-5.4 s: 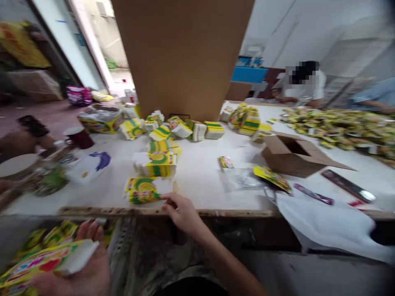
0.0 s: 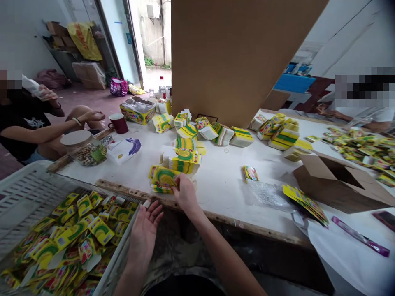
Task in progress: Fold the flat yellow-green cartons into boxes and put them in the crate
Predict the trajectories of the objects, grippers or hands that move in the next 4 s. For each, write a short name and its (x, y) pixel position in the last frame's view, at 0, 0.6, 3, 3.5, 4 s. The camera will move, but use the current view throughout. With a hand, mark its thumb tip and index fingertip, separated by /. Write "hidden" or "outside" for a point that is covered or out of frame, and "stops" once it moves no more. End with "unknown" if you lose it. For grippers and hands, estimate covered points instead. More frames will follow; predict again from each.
yellow-green carton: (165, 178) (150, 210) hidden (186, 212) (187, 213)
left hand: (143, 204)/(151, 200) (138, 215)/(156, 203) unknown
right hand: (175, 188)/(175, 182) (162, 230)/(164, 212) unknown

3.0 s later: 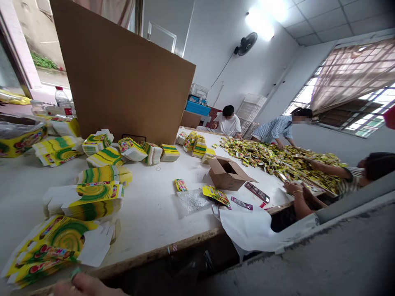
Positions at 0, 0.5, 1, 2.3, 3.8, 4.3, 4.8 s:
yellow-green carton: hidden (79, 292) (91, 290) outside hidden hidden hidden
yellow-green carton: hidden hidden hidden (54, 245) outside outside outside

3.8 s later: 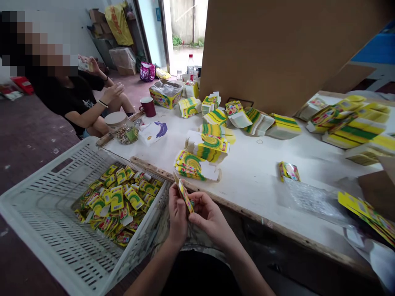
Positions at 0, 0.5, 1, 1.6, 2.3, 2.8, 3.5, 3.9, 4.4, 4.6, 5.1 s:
yellow-green carton: (185, 196) (192, 190) (202, 210) (207, 210) (201, 203) (202, 199) (207, 203) (209, 203) (140, 191) (123, 207) (123, 207)
yellow-green carton: hidden hidden hidden hidden hidden hidden hidden (195, 164) (195, 164) (191, 163) (171, 190)
left hand: (180, 195)/(183, 183) (183, 189)/(186, 199) (184, 203)/(183, 176) (208, 222)/(207, 194) (198, 212)/(196, 192) (204, 210)/(199, 188) (203, 211)/(199, 194) (208, 213)/(201, 194) (138, 193)/(156, 183) (154, 187)/(168, 184) (163, 186)/(180, 183)
right hand: (187, 216)/(187, 200) (199, 203)/(200, 206) (223, 212)/(209, 209) (212, 196)/(202, 186) (211, 211)/(204, 197) (211, 206)/(203, 193) (214, 201)/(212, 184) (213, 198)/(209, 185) (204, 179)/(204, 167) (197, 171)/(198, 162) (184, 212)/(189, 195)

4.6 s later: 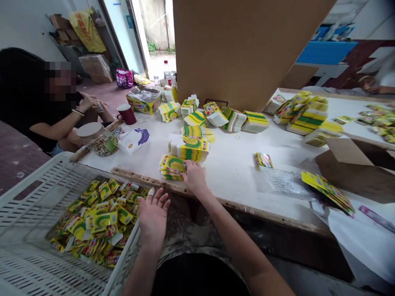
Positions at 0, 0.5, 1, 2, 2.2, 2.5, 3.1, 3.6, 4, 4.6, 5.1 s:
yellow-green carton: (176, 166) (156, 195) (173, 190) (191, 204) (190, 204) (190, 200) (193, 200) (190, 201) (195, 199) (195, 199) (117, 196)
left hand: (139, 195)/(154, 190) (147, 192)/(165, 187) (171, 192)/(171, 189) (193, 212)/(187, 191) (192, 212)/(190, 194) (191, 209)/(181, 188) (192, 208)/(187, 191) (192, 212)/(188, 193) (196, 209)/(189, 191) (194, 208)/(186, 191) (119, 201)/(138, 188)
right hand: (183, 172)/(183, 163) (172, 215)/(175, 197) (183, 199)/(183, 200) (194, 193)/(189, 179) (189, 202)/(188, 179) (197, 204)/(185, 192) (197, 206)/(195, 183) (200, 209)/(192, 203) (204, 193)/(203, 175) (200, 189)/(199, 174) (184, 172)/(187, 165)

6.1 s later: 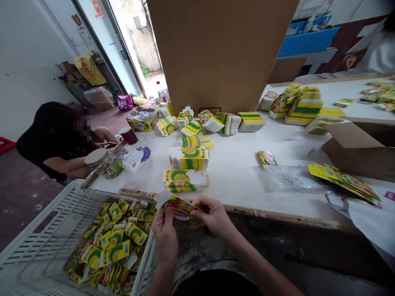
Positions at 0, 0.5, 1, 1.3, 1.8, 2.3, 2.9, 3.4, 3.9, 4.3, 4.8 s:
yellow-green carton: (177, 206) (190, 211) (197, 215) (196, 214) (191, 210) (192, 210) (194, 212) (151, 222) (107, 231) stops
yellow-green carton: (181, 178) (181, 178) (181, 178) (181, 178) (181, 178) (181, 178) (181, 178) (179, 178) (162, 216) (179, 208) (185, 219)
left hand: (171, 206)/(171, 202) (201, 222)/(190, 199) (203, 224)/(193, 206) (200, 221)/(185, 199) (197, 220)/(188, 200) (197, 220)/(185, 199) (202, 220)/(188, 202) (120, 221)/(141, 208) (155, 212)/(168, 206) (171, 208)/(173, 205) (192, 243)/(181, 201)
right hand: (191, 211)/(192, 212) (199, 210)/(205, 181) (196, 212)/(189, 197) (203, 212)/(191, 197) (201, 213)/(194, 211) (200, 214)/(194, 190) (200, 200)/(194, 190) (187, 184)/(187, 178) (179, 237)/(184, 226) (183, 219)/(183, 211) (193, 230)/(181, 227)

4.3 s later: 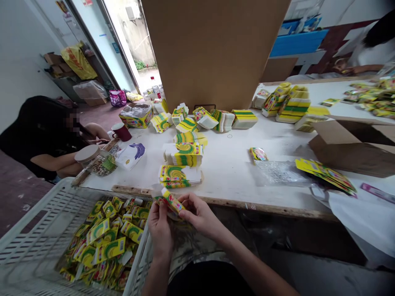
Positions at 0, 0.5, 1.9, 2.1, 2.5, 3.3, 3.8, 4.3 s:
yellow-green carton: (172, 202) (178, 213) (185, 207) (186, 207) (193, 207) (105, 238) stops
yellow-green carton: (175, 173) (175, 173) (175, 173) (175, 173) (175, 173) (174, 172) (156, 211) (176, 203)
left hand: (165, 203)/(167, 200) (185, 235)/(175, 196) (189, 219)/(181, 198) (188, 219)/(182, 197) (196, 217)/(189, 198) (151, 203)/(161, 197) (144, 210)/(159, 204) (152, 212)/(159, 192)
right hand: (176, 213)/(176, 205) (186, 223)/(175, 221) (192, 213)/(184, 193) (194, 213)/(186, 207) (198, 195)/(192, 186) (182, 181)/(180, 170) (167, 237)/(170, 209) (193, 204)/(188, 204)

